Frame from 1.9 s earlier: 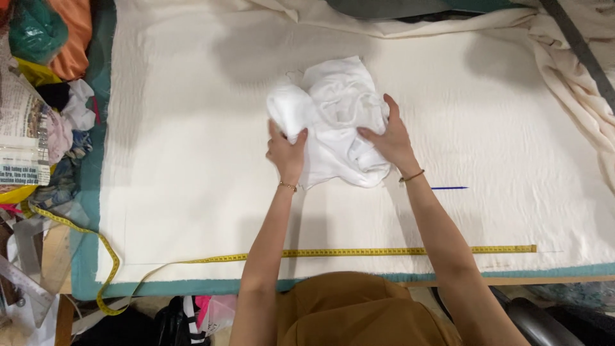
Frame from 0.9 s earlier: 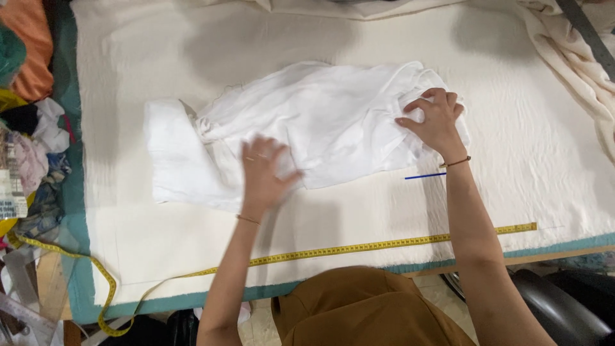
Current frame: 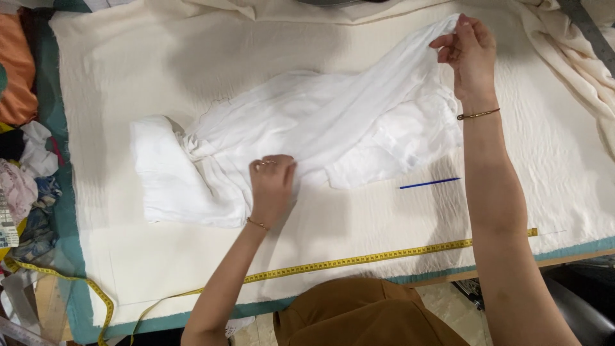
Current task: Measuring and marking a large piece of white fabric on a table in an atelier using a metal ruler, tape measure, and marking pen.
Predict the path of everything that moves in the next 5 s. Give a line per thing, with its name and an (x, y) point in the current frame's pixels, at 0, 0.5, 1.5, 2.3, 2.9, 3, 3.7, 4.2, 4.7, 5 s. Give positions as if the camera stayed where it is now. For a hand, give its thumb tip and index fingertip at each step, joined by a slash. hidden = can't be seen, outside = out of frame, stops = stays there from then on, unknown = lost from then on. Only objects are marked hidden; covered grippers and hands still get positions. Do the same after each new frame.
white garment: (298, 130) (311, 117) (313, 122) (311, 116) (310, 115) (309, 115) (316, 116) (315, 117) (314, 113) (315, 108)
left hand: (295, 165)/(292, 162) (236, 37)/(235, 39) (286, 82)/(284, 71) (285, 214)/(286, 178) (294, 183)/(282, 174) (295, 153)/(293, 142) (319, 131)/(302, 104) (313, 122)/(298, 96) (334, 153)/(323, 120) (335, 149)/(324, 117)
right hand: (463, 17)/(454, 24) (439, 40)/(443, 29) (336, 90)/(335, 73) (316, 182)/(307, 172) (306, 208)/(308, 201) (308, 176)/(309, 173) (316, 80)/(318, 80) (334, 137)/(329, 120) (418, 142)/(427, 122) (429, 146)/(434, 130)

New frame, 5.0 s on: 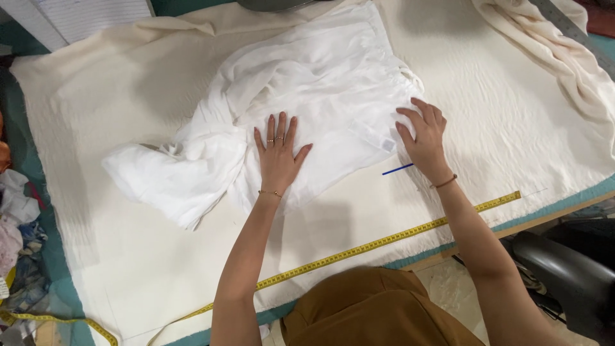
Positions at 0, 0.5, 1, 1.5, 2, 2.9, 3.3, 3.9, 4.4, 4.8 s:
yellow tape measure: (290, 274) (290, 274) (309, 270) (271, 286) (280, 208) (253, 203) (256, 203) stops
left hand: (311, 146)/(294, 117) (315, 147)/(295, 116) (384, 186)/(374, 152) (434, 212)/(426, 173) (304, 141)/(299, 145) (263, 110)/(256, 116) stops
right hand: (397, 127)/(399, 110) (508, 167)/(511, 162) (501, 182)/(513, 181) (467, 176)/(470, 170) (393, 83)/(403, 79) (370, 84)/(385, 62) stops

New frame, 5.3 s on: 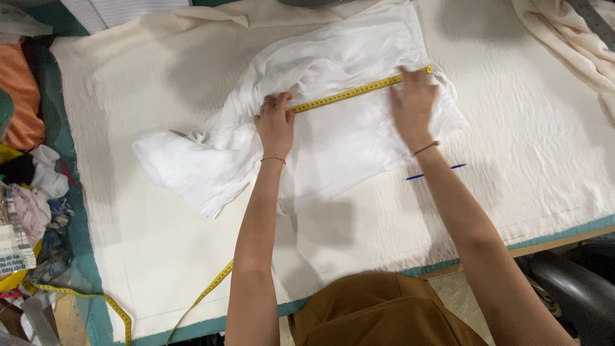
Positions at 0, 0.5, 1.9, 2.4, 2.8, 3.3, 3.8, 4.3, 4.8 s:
yellow tape measure: (298, 110) (303, 112) (277, 199) (278, 200) (278, 200) (275, 197) (273, 193) (275, 190) (275, 195)
left hand: (291, 111)/(289, 99) (294, 115)/(300, 103) (293, 114)/(302, 94) (295, 115)/(301, 95) (294, 114)/(300, 95) (291, 114)/(296, 93) stops
right hand: (390, 89)/(400, 69) (322, 93)/(310, 86) (319, 85)/(311, 84) (320, 87)/(311, 84) (320, 87)/(312, 85) (359, 113)/(354, 105) (394, 123)/(401, 100) (398, 107)/(415, 79) (397, 106)/(415, 77)

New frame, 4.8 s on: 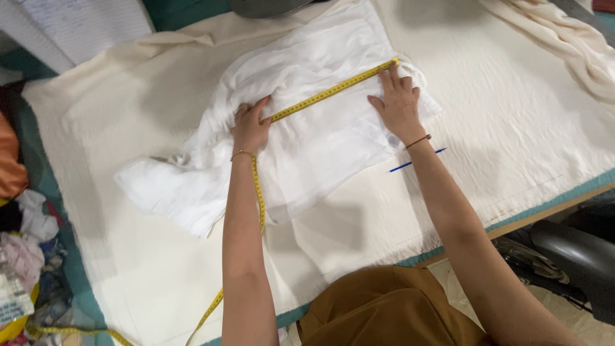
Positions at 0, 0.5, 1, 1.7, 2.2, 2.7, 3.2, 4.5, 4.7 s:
white garment: (290, 120) (290, 120) (290, 120) (290, 120) (290, 120) (290, 120) (293, 124) (259, 80) (252, 79)
yellow tape measure: (261, 202) (266, 199) (270, 199) (280, 112) (260, 224) (312, 264) (242, 202) stops
left hand: (269, 120)/(267, 98) (274, 117)/(271, 95) (273, 116)/(270, 95) (272, 114)/(265, 92) (338, 209)/(341, 188) (301, 236)/(298, 219) (241, 204)/(216, 180) (164, 156)/(139, 160) (124, 152)/(134, 150)
right hand: (368, 100)/(381, 70) (374, 99)/(385, 70) (373, 101)/(384, 74) (375, 103)/(383, 76) (330, 198)/(316, 172) (368, 204)/(363, 192) (420, 138)/(410, 129) (358, 29)/(369, 23) (334, 5)/(331, 0)

